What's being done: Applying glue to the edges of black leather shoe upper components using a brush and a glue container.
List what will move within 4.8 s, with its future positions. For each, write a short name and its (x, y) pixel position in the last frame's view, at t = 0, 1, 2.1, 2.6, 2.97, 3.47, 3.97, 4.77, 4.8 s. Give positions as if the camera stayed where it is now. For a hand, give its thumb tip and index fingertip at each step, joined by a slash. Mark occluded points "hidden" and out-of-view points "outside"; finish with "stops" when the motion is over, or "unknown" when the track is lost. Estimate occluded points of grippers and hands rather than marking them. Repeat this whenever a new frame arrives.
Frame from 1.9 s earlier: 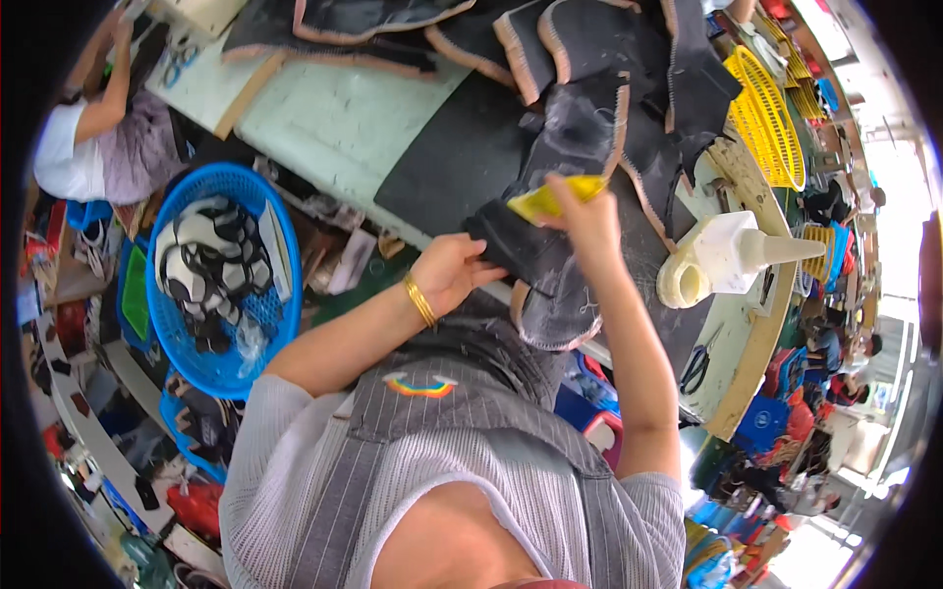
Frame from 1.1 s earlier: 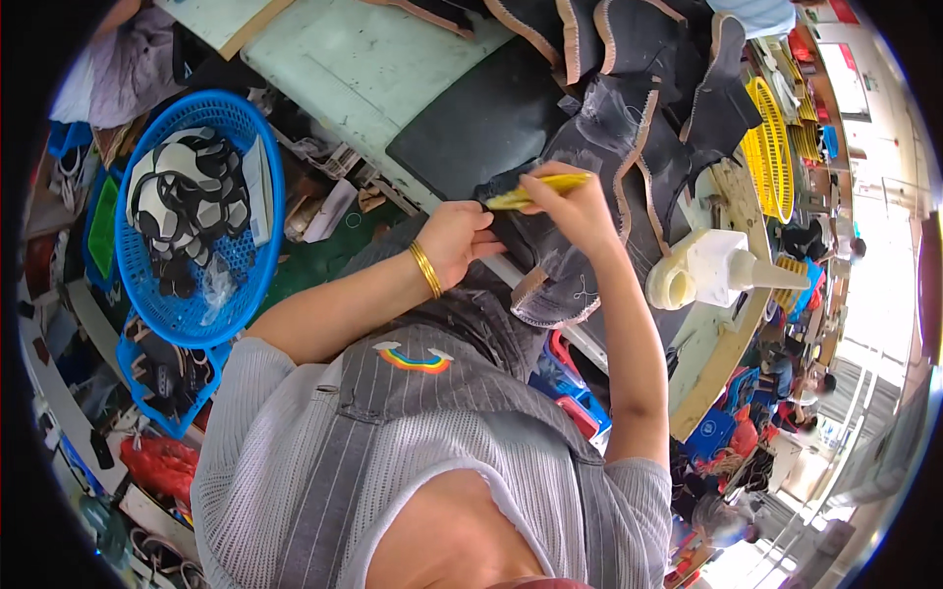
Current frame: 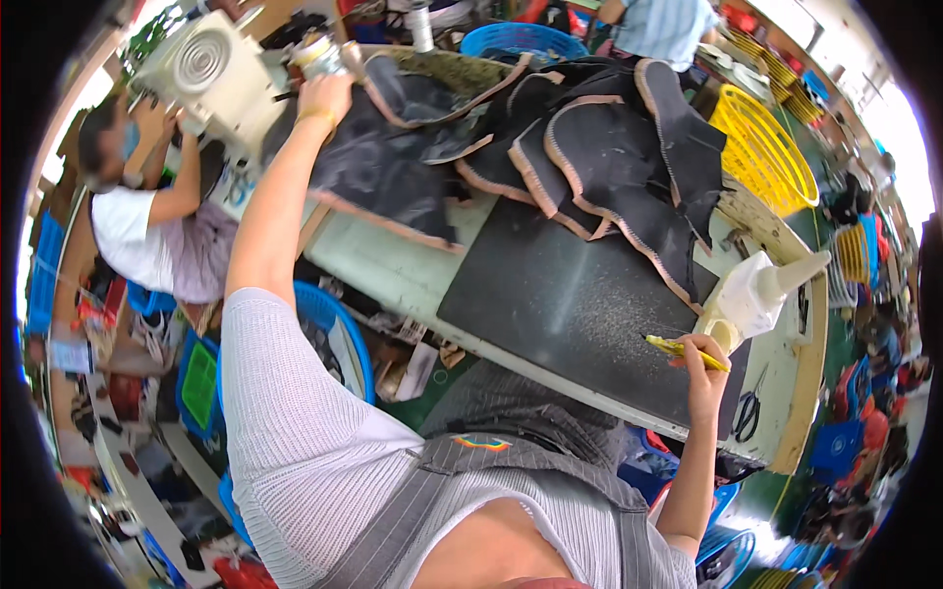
yellow glue brush: (687, 350) (743, 342) (646, 291) (656, 332) (691, 350) (711, 318) (628, 275) (709, 281) (699, 269)
black leather shoe upper: (619, 174) (569, 303) (549, 357) (548, 357) (557, 349) (560, 350) (562, 360) (596, 284) (602, 289)
left hand: (345, 87)/(347, 84) (513, 402)/(535, 345) (579, 316)/(579, 305) (577, 310)/(572, 286) (583, 293)/(575, 279) (591, 284)/(590, 276) (596, 285)/(599, 281) (602, 228)/(596, 215) (609, 253)/(604, 235)
right hand: (688, 343)/(682, 343) (749, 324)/(745, 326) (638, 276)/(637, 287) (645, 324)/(648, 329) (697, 340)/(693, 344) (711, 304)/(706, 305) (621, 276)/(625, 268) (710, 270)/(702, 269) (699, 258)/(692, 259)

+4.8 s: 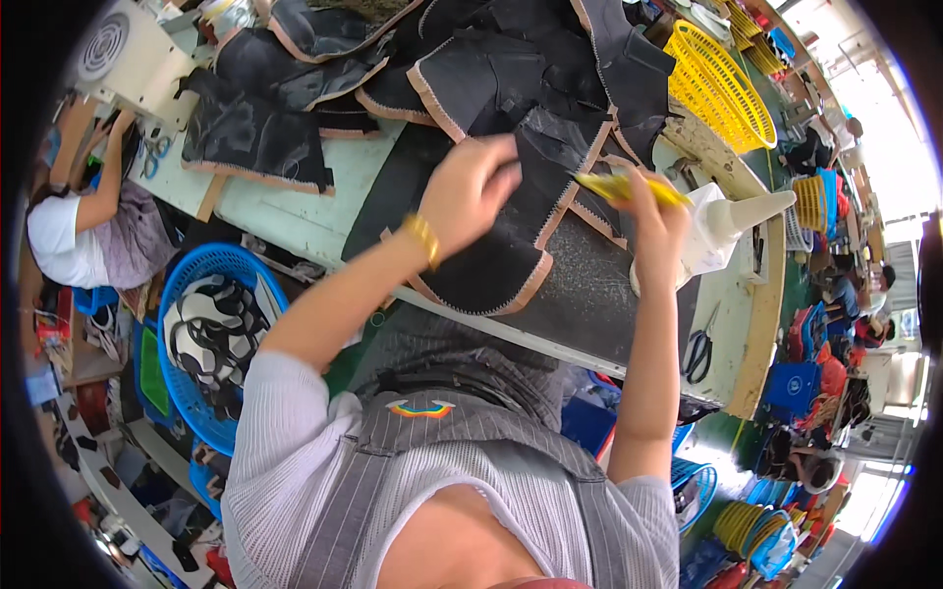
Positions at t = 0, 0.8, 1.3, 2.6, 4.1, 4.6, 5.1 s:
yellow glue brush: (634, 188) (561, 206) (704, 271) (519, 187) (707, 285) (527, 184) (511, 232)
black leather shoe upper: (516, 214) (482, 207) (514, 210) (532, 217) (520, 197) (510, 181) (510, 187)
left hand: (520, 172)/(514, 151) (499, 288)/(495, 264) (501, 319)/(513, 279) (470, 216)/(473, 210) (470, 141)/(467, 121) (419, 219)/(404, 197) (422, 211)/(420, 206)
right hand: (633, 175)/(625, 177) (546, 203)/(557, 213) (710, 255)/(701, 256) (517, 166)/(511, 174) (715, 270)/(707, 271) (517, 179)/(520, 181) (497, 240)/(499, 232)

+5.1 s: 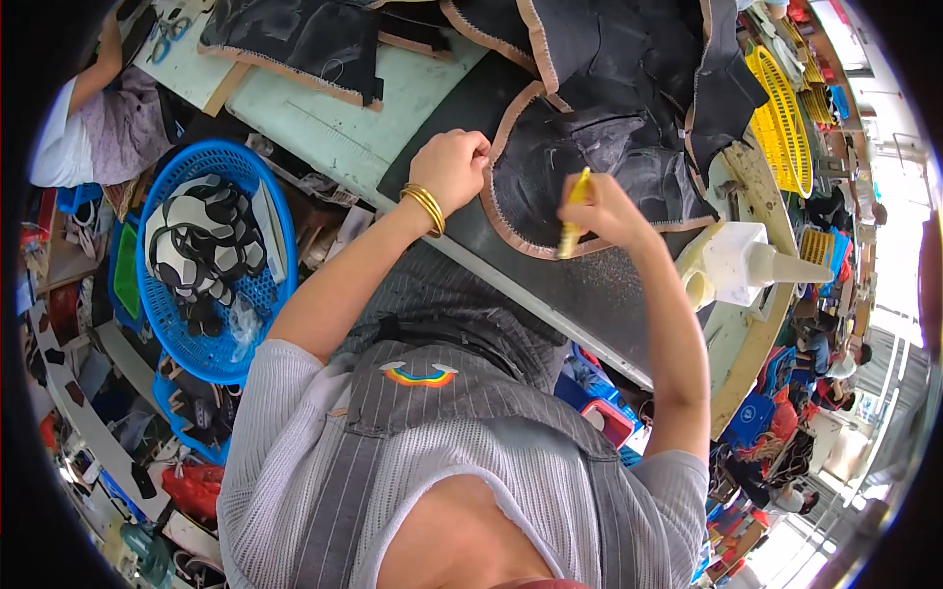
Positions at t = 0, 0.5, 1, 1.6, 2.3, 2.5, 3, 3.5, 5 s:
yellow glue brush: (575, 211) (647, 194) (644, 197) (693, 285) (719, 320) (705, 295) (700, 291) (702, 320) (654, 223)
black leather shoe upper: (589, 165) (590, 170) (575, 180) (366, 24) (367, 4) stops
black leather shoe upper: (604, 56) (604, 56) (604, 56) (604, 56) (651, 96) (598, 179) (504, 183) (518, 240) (498, 246)
left hand: (482, 157)/(480, 150) (478, 186)/(477, 181) (459, 217)/(459, 212) outside outside (492, 230)/(523, 198) (589, 224)/(615, 195) (559, 224)/(571, 197) (549, 162)/(546, 159)
right hand: (559, 214)/(561, 206) (651, 187)/(643, 185) (654, 196)/(651, 188) (698, 282)/(696, 270) (729, 311)/(720, 309) (715, 282)/(703, 291) (708, 279)/(698, 282) (725, 305)/(718, 299) (657, 205)/(652, 212)

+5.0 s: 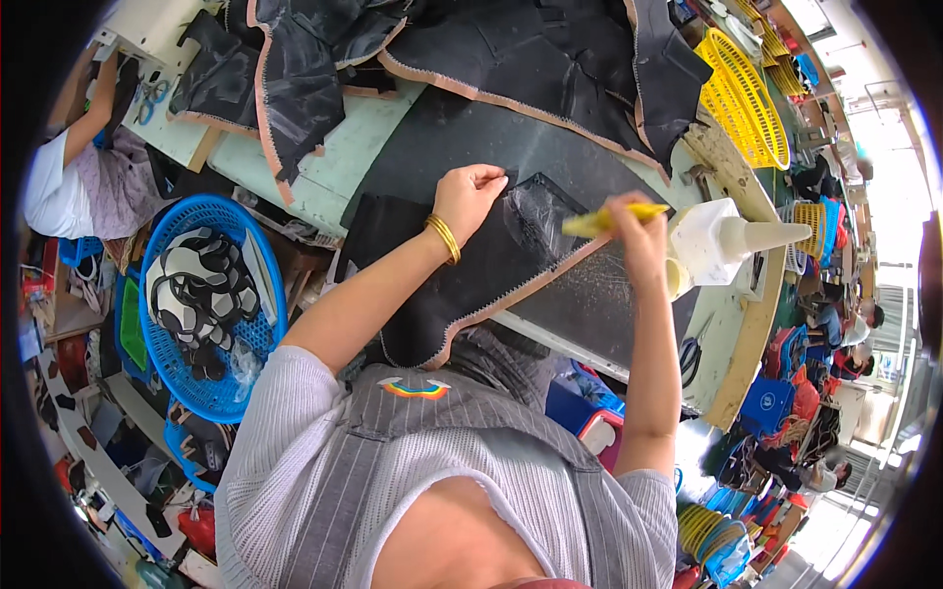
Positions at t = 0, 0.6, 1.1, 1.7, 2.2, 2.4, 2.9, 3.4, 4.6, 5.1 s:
yellow glue brush: (611, 219) (600, 179) (549, 172) (723, 326) (683, 285) (706, 301) (561, 217) (488, 231) (505, 247) (707, 296)
black leather shoe upper: (464, 265) (472, 255) (486, 233) (511, 191) (564, 201) (521, 194) (490, 199) (485, 189) (494, 191) (504, 203)
left hand: (503, 179)/(501, 176) (508, 173)/(510, 170) (534, 130)/(533, 129) (564, 80)/(564, 57) (521, 330)/(570, 255) (498, 302)/(549, 265) (473, 303)/(499, 277) (455, 308)/(460, 296) (422, 289)/(419, 291) (366, 218)/(367, 223)
right hand: (610, 201)/(608, 209) (589, 170)/(593, 172) (544, 164)/(547, 175) (727, 315)/(732, 307) (695, 270)/(685, 275) (720, 290)/(712, 287) (551, 200)/(552, 209) (475, 215)/(480, 224) (493, 253)/(492, 249) (718, 286)/(707, 287)

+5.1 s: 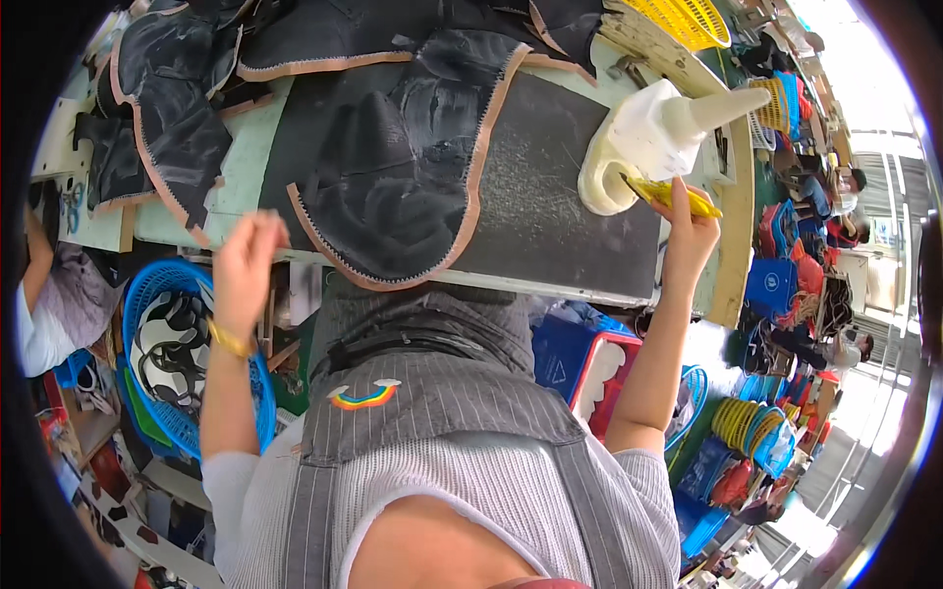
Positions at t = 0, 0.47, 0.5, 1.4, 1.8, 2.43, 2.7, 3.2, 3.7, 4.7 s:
yellow glue brush: (672, 196) (488, 128) (474, 144) (358, 120) (394, 101) (756, 252) (737, 111) (713, 176) (737, 276) (711, 263)
black leather shoe upper: (413, 159) (414, 156) (408, 156) (398, 193) (381, 203) (221, 13) stops
black leather shoe upper: (567, 27) (567, 27) (567, 27) (567, 27) (567, 27) (567, 27) (567, 27) (567, 27) (567, 27) outside
white plastic glue container: (638, 144) (638, 144) (638, 144) (638, 144) (638, 144) (638, 144) (649, 158) (696, 135) (688, 118) (663, 141)
translucent cone-shaped cap: (716, 110) (716, 110) (716, 110) (716, 110) (716, 110) (716, 110) (713, 114) (698, 180) (722, 167) (722, 167)
left hand: (277, 226)/(282, 230) (342, 149)/(334, 130) (341, 151)/(333, 133) (338, 178)/(336, 173) (323, 159)/(319, 148) unknown
right hand: (682, 181)/(670, 186) (480, 120)/(482, 130) (464, 129)/(470, 139) (336, 101)/(344, 113) (377, 82)/(381, 95) (759, 214)/(763, 209) (708, 93)/(725, 109) (699, 158)/(707, 176) (743, 248)/(732, 255) (706, 260)/(713, 254)

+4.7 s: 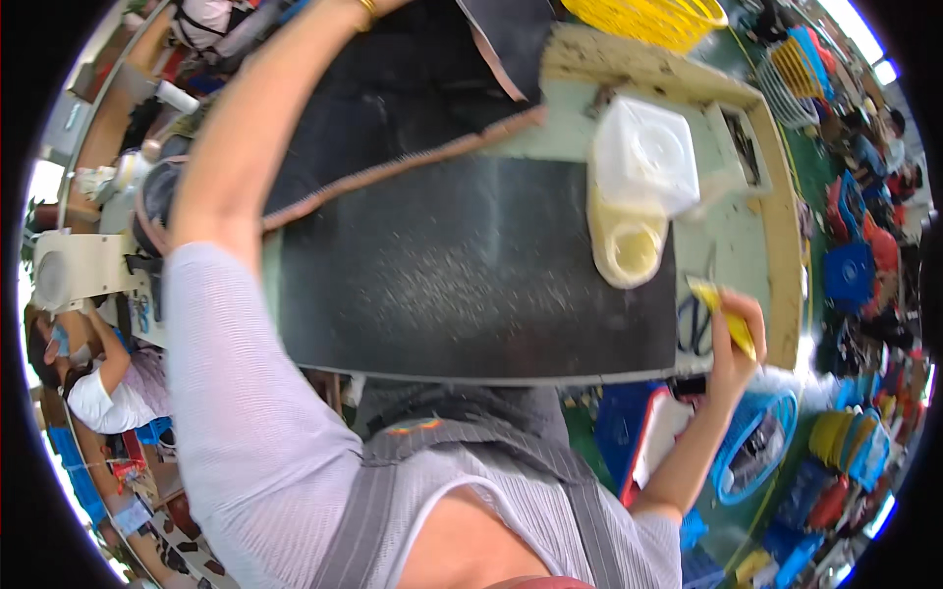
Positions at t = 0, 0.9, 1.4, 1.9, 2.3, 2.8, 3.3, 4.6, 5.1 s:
yellow glue brush: (725, 315) (617, 262) (518, 234) (465, 199) (528, 276) (456, 197) (686, 227) (437, 244) (673, 246)
black leather shoe upper: (501, 32) (394, 316) (387, 314) (387, 312) (396, 310) (408, 305) (381, 258) (390, 278) (399, 268)
left hand: outside (454, 290)/(455, 268) (447, 247)/(430, 229) (433, 238)/(414, 221) (433, 234)/(417, 215) (438, 219)/(442, 217) (351, 180)/(355, 174) (371, 320)/(369, 300) (374, 250)/(354, 203)
right hand: (719, 311)/(726, 303) (630, 242)/(623, 230) (505, 210)/(510, 222) (450, 195)/(462, 201) (511, 267)/(519, 270) (447, 201)/(450, 191) (691, 209)/(684, 205) (418, 245)/(436, 247) (671, 228)/(671, 230)

